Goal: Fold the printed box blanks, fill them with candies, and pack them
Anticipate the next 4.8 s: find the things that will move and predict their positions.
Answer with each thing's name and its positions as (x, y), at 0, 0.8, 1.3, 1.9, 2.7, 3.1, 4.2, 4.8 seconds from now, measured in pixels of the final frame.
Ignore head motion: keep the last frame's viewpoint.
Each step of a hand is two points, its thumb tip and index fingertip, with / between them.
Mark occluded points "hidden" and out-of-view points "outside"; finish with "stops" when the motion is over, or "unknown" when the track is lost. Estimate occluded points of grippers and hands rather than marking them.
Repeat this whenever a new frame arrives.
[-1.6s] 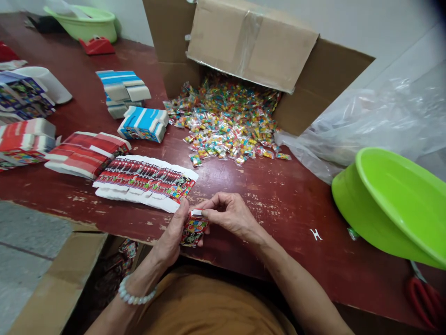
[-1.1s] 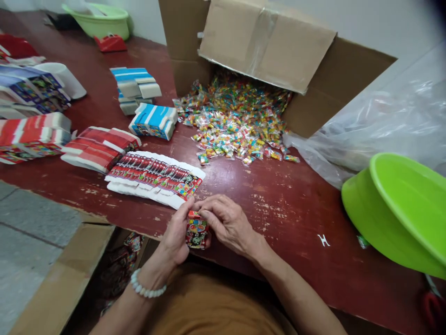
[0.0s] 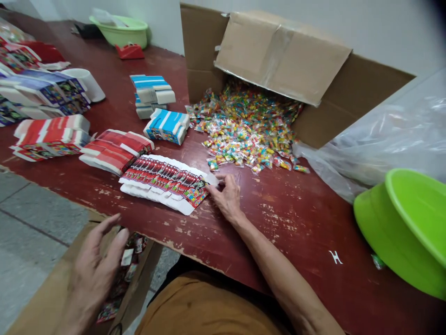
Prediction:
red printed candy box: (198, 193) (213, 233) (223, 218) (219, 234) (217, 231) (220, 221) (229, 229) (223, 229)
right hand: (207, 183)/(215, 179) (229, 215)/(222, 198) (230, 203)/(231, 192) (226, 210)/(225, 204) (227, 211)/(222, 211) (238, 189)/(233, 183) (245, 202)/(241, 200) (231, 217)/(229, 208)

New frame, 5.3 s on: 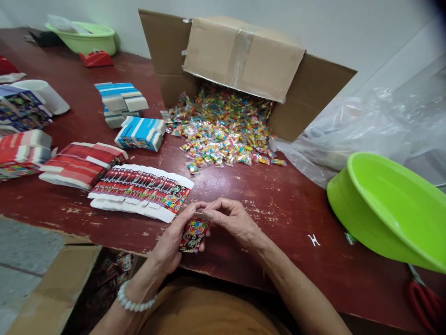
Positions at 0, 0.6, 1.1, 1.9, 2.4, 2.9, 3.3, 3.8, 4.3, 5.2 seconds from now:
red printed candy box: (194, 234) (192, 239) (163, 245) hidden hidden hidden hidden hidden hidden hidden
red printed candy box: (178, 197) (178, 197) (178, 197) (181, 229) (186, 235) (192, 234) (191, 246) (193, 236) (203, 222) (197, 238)
left hand: (198, 205)/(208, 204) (194, 204)/(213, 210) (164, 221)/(174, 212) (181, 220)/(191, 212) (203, 240)/(205, 234) (198, 237)/(205, 249) (201, 236)/(214, 243) (213, 233)/(211, 231) (206, 220)/(187, 200) (198, 208)/(209, 225)
right hand: (205, 213)/(208, 220) (198, 221)/(197, 226) (189, 214)/(188, 205) (193, 198)/(196, 198) (199, 213)/(196, 199) (196, 230)/(195, 219) (209, 237)/(204, 232) (203, 223)/(206, 210) (209, 209)/(211, 195) (206, 214)/(206, 218)

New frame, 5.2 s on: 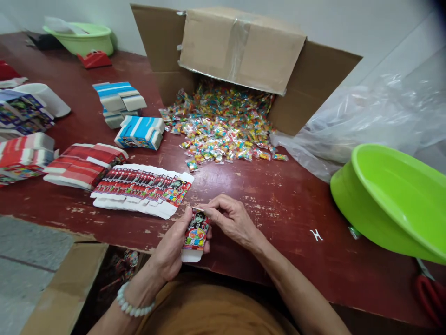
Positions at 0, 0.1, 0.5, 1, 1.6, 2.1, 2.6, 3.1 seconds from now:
red printed candy box: (196, 234) (196, 234) (196, 230) (195, 235) (175, 222) (203, 233) (197, 230) (195, 238)
blue-green wrapped candy: (192, 165) (192, 165) (192, 165) (192, 165) (205, 182) (206, 208) hidden hidden
left hand: (197, 205)/(208, 222) (196, 204)/(208, 220) (194, 207)/(209, 219) (198, 214)/(202, 207) (169, 218)/(161, 211) (212, 240)/(211, 222) (204, 220)/(208, 213) (195, 206)/(209, 208)
right hand: (205, 211)/(205, 215) (204, 209)/(206, 213) (200, 211)/(203, 212) (205, 197)/(194, 199) (208, 178)/(207, 177) (212, 202)/(212, 198) (209, 205)/(204, 194) (201, 218)/(196, 218)

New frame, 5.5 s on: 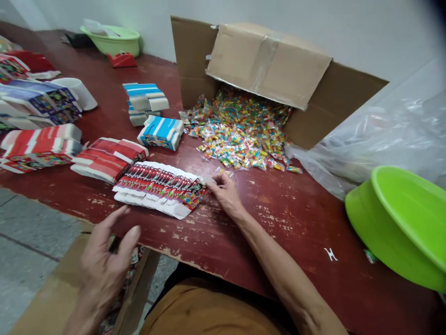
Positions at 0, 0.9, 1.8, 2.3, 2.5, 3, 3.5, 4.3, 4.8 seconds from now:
red printed candy box: (193, 194) (217, 229) (224, 239) (217, 237) (216, 235) (213, 234) (199, 228) (224, 239) (220, 235)
orange-yellow wrapped candy: (226, 172) (226, 172) (226, 172) (226, 172) (226, 172) (226, 172) (224, 175) (228, 217) hidden
right hand: (205, 183)/(210, 182) (225, 219)/(220, 214) (225, 211)/(227, 214) (224, 214)/(221, 215) (222, 213)/(221, 216) (221, 215)/(217, 218) (223, 178)/(226, 178) (227, 214)/(224, 215) (222, 222)/(219, 214)

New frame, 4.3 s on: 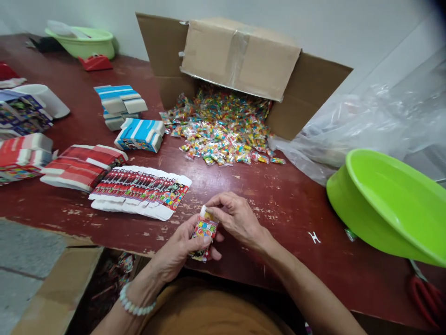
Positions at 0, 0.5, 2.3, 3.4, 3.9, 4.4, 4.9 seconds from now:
red printed candy box: (175, 195) (175, 195) (172, 197) (189, 236) (183, 255) (189, 229) (194, 225)
left hand: (215, 238)/(216, 225) (204, 215)/(207, 218) (112, 242)/(98, 220) (191, 224)/(203, 232) (199, 238)/(206, 262) (206, 226)/(204, 224) (198, 220)/(188, 208)
right hand: (207, 211)/(205, 213) (200, 220)/(200, 213) (185, 184)/(190, 183) (193, 226)/(191, 213) (202, 246)/(197, 226) (196, 214)/(196, 216) (200, 209)/(200, 208)

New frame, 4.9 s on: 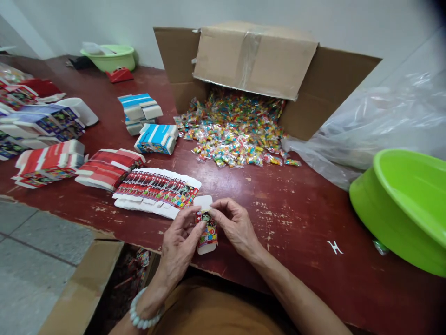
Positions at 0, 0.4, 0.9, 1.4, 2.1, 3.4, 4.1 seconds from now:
red printed candy box: (206, 226) (206, 240) (202, 237) (205, 234) (184, 245) (207, 241) (207, 244)
small bunch of wrapped candies: hidden hidden hidden hidden (260, 162) (231, 184) (231, 184)
left hand: (209, 222)/(200, 209) (208, 218)/(197, 211) (199, 208)/(215, 225) (202, 209)/(217, 215) (190, 237)/(186, 222) (211, 220)/(218, 223) (203, 208)/(219, 211)
right hand: (211, 211)/(212, 210) (208, 214)/(210, 215) (208, 214)/(207, 215) (208, 219)/(204, 226) (255, 166)/(256, 159) (223, 215)/(219, 214) (212, 226)/(216, 229)

